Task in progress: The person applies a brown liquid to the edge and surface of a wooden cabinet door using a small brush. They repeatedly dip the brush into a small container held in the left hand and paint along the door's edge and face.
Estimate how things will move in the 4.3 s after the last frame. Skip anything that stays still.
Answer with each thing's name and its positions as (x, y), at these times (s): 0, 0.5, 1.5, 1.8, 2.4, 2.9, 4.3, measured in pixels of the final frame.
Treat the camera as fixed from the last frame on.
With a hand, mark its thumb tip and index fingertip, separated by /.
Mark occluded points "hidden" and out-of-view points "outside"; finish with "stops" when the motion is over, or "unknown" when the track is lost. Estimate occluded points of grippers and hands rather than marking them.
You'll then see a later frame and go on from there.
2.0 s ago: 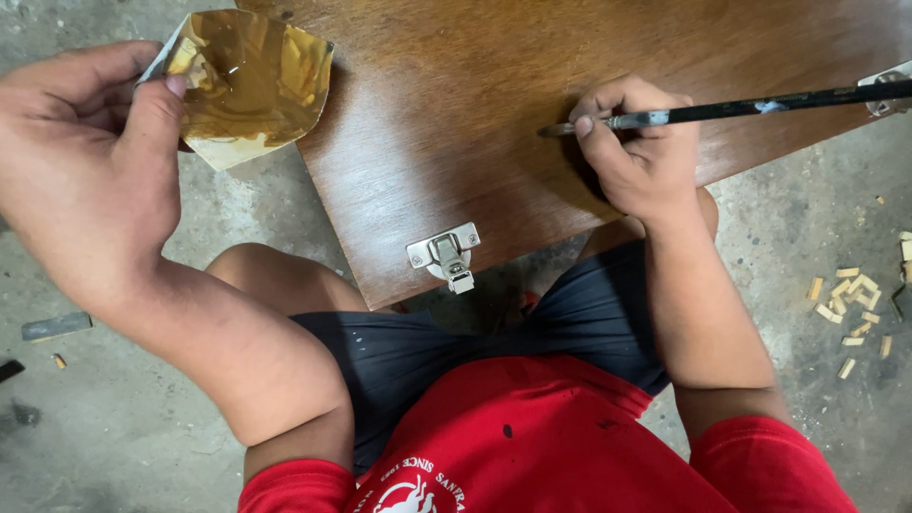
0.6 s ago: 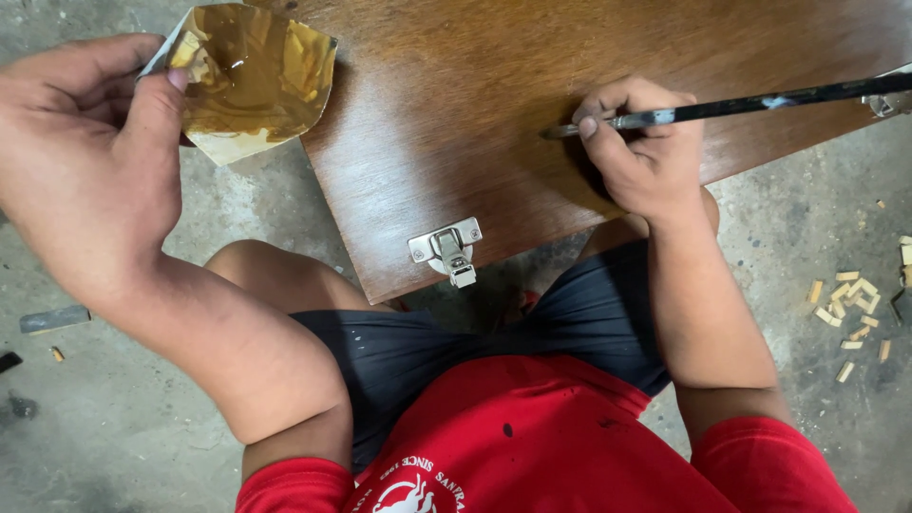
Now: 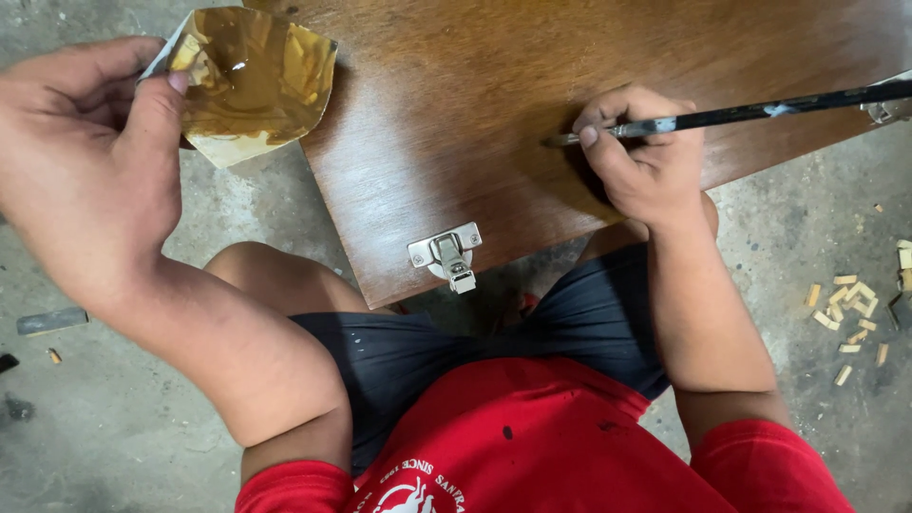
small black-handled paintbrush: (737, 114) (735, 120) (777, 62) (774, 63) (777, 60) (777, 63) (771, 65)
left hand: (172, 69)/(172, 49) (170, 65)/(174, 49) (157, 58)/(139, 40) (160, 59)/(152, 38) (166, 57)/(160, 38) (167, 61)/(150, 42) (160, 55)/(150, 37)
right hand: (586, 122)/(585, 131) (587, 126)/(583, 135) (622, 78)/(621, 88) (616, 80)/(616, 91) (624, 74)/(622, 86) (628, 73)/(625, 83) (621, 66)/(620, 79)

